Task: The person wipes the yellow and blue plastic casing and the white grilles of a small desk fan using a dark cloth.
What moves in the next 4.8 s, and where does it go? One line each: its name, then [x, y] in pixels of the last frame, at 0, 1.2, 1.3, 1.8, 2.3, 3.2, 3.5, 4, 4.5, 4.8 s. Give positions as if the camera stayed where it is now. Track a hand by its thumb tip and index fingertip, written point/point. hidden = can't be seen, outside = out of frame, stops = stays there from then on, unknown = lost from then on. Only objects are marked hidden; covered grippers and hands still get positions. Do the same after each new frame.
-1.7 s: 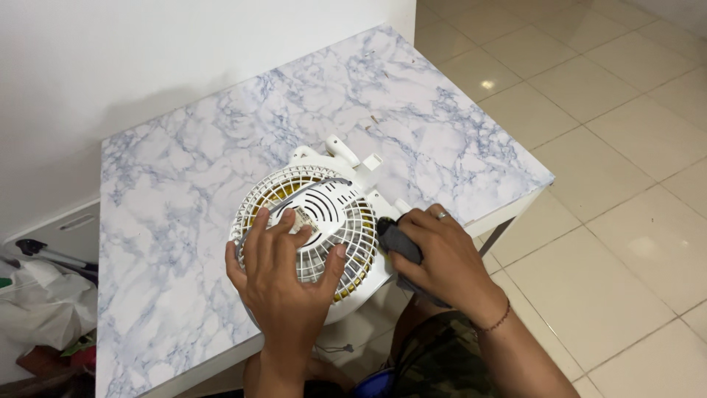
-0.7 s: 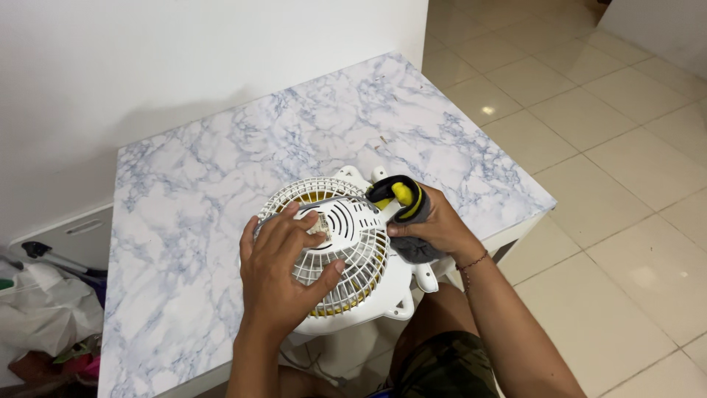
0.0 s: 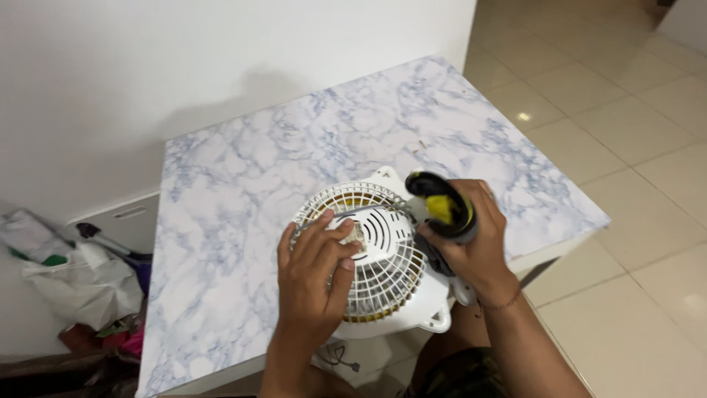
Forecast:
small white and yellow desk fan: [368, 252] [361, 255] [360, 251] [354, 243] [328, 237] [334, 239] [333, 240] [327, 251] [331, 243] [336, 238]
dark grey and yellow cloth: [444, 212] [395, 235] [406, 221] [369, 235] [359, 248] [360, 241] [372, 242] [383, 234] [329, 265] [333, 295]
left hand: [353, 257]/[358, 253] [383, 331]/[332, 228] [384, 326]/[327, 226] [331, 277]/[307, 234] [328, 295]/[323, 275] [318, 300]/[313, 275] [260, 287]/[245, 267] [268, 278]/[271, 256] [270, 277]/[271, 261] [275, 277]/[275, 261]
right hand: [419, 225]/[442, 189] [378, 257]/[384, 232] [394, 237]/[399, 205] [358, 269]/[356, 224] [336, 302]/[323, 252] [334, 296]/[317, 246] [362, 293]/[341, 259] [374, 279]/[362, 252] [294, 316]/[278, 263] [315, 352]/[287, 306]

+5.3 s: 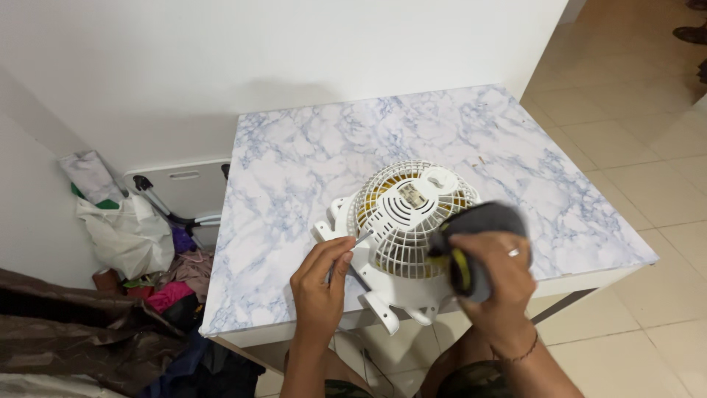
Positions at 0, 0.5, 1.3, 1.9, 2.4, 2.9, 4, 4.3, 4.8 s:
small white and yellow desk fan: [409, 230] [405, 227] [417, 231] [416, 229] [419, 223] [425, 227] [428, 228] stops
dark grey and yellow cloth: [479, 245] [445, 224] [496, 269] [488, 233] [479, 222] [504, 221] [484, 223] [499, 235] [471, 209]
left hand: [350, 253]/[353, 240] [348, 253]/[352, 242] [467, 234]/[450, 200] [454, 239]/[443, 197] [447, 243]/[441, 217] [434, 246]/[451, 215] [446, 238]/[443, 211] [439, 238]/[437, 201] [430, 244]/[428, 201]
right hand: [449, 263]/[457, 239] [415, 257]/[429, 215] [497, 240]/[488, 237] [480, 238]/[485, 211] [472, 246]/[491, 192] [500, 219]/[514, 190] [483, 241]/[474, 194] [495, 235]/[488, 220] [473, 181]/[459, 180]

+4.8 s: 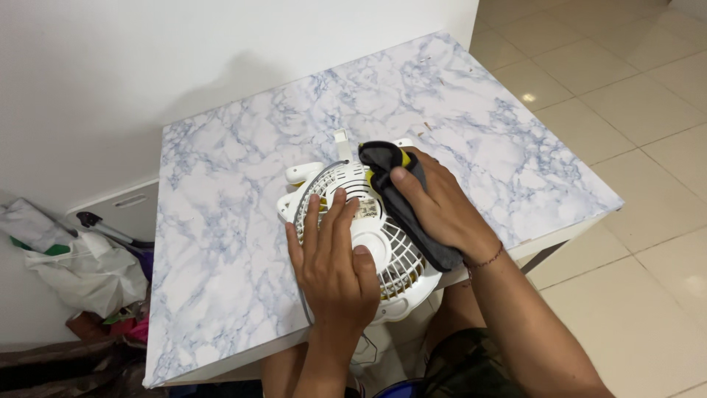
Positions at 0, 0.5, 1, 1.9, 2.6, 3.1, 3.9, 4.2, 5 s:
dark grey and yellow cloth: [404, 199] [431, 224] [403, 213] [408, 216] [421, 221] [416, 229] [414, 228] [428, 232] [432, 232]
right hand: [397, 169]/[391, 167] [425, 240]/[430, 186] [387, 202]/[377, 168] [398, 212]/[384, 177] [402, 224]/[409, 175] [410, 255]/[403, 224] [402, 255]/[393, 229] [410, 234]/[416, 206] [413, 234]/[417, 207]

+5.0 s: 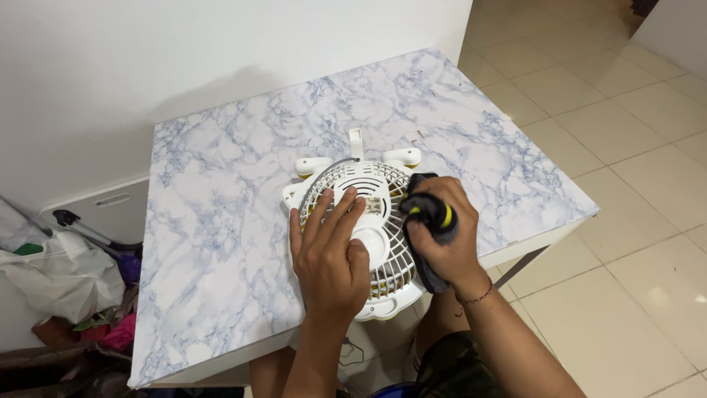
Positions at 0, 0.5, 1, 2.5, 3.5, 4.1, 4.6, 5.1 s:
dark grey and yellow cloth: [430, 223] [414, 217] [430, 212] [435, 208] [420, 200] [433, 208] [426, 214] [436, 218]
left hand: [352, 243]/[362, 200] [354, 243]/[361, 201] [355, 244]/[363, 201] [368, 228]/[369, 198] [367, 237]/[359, 201] [365, 240]/[372, 204] [389, 233]/[374, 198] [388, 223]/[382, 192]
right hand: [412, 225]/[415, 200] [400, 232]/[390, 208] [418, 199]/[415, 177] [432, 194]/[429, 175] [416, 174]/[405, 158] [436, 210]/[434, 182] [424, 182]/[419, 176] [433, 200]/[429, 187]

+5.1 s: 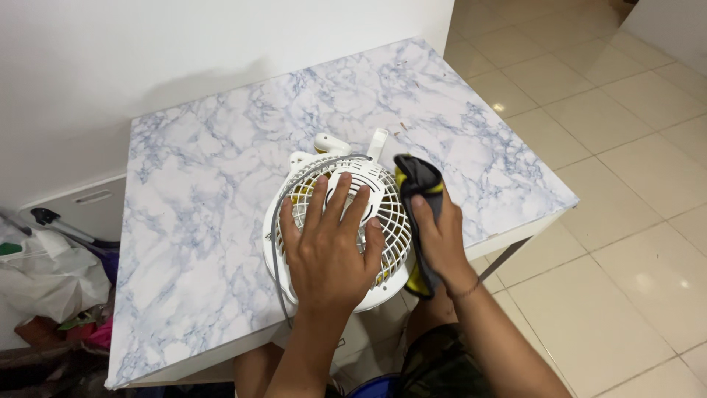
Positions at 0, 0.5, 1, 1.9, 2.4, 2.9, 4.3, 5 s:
dark grey and yellow cloth: [420, 214] [414, 219] [418, 210] [410, 205] [420, 224] [410, 199] [435, 198] [430, 228]
left hand: [369, 221]/[363, 190] [365, 227]/[368, 192] [363, 225]/[365, 194] [367, 230]/[371, 198] [364, 230]/[368, 197] [369, 230]/[370, 196] [340, 234]/[353, 217] [355, 236]/[361, 225]
right hand: [416, 196]/[413, 184] [410, 194]/[397, 187] [416, 194]/[412, 205] [411, 170]/[405, 176] [414, 218]/[416, 198] [406, 167]/[390, 171] [452, 175]/[424, 157] [408, 241]/[407, 191]

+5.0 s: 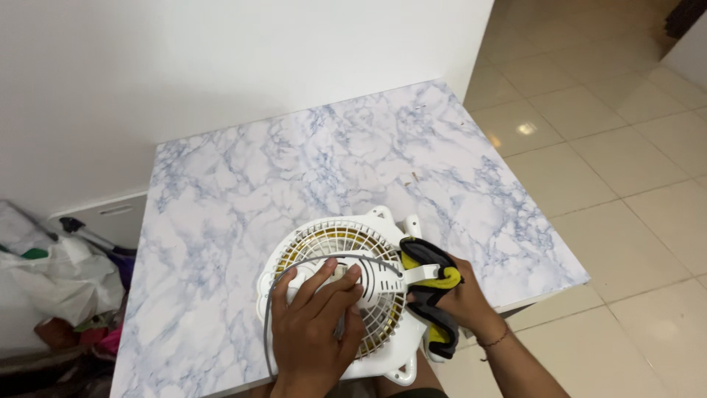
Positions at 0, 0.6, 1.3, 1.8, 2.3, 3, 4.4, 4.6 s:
small white and yellow desk fan: [340, 293] [350, 291] [335, 284] [335, 287] [327, 279] [320, 269] [334, 258] [329, 263]
dark grey and yellow cloth: [431, 290] [460, 270] [373, 256] [335, 288] [366, 296] [409, 279] [430, 298] [468, 241]
left hand: [349, 304]/[356, 293] [360, 305]/[367, 290] [290, 297]/[303, 273] [275, 303]/[280, 275] [360, 322]/[343, 272] [328, 285]/[326, 248] [352, 314]/[350, 276] [358, 291]/[339, 283]
right hand: [407, 301]/[411, 247] [437, 263]/[458, 231] [365, 289]/[365, 226] [301, 340]/[292, 281] [351, 309]/[362, 273] [405, 288]/[410, 260] [428, 281]/[430, 254] [460, 231]/[474, 213]

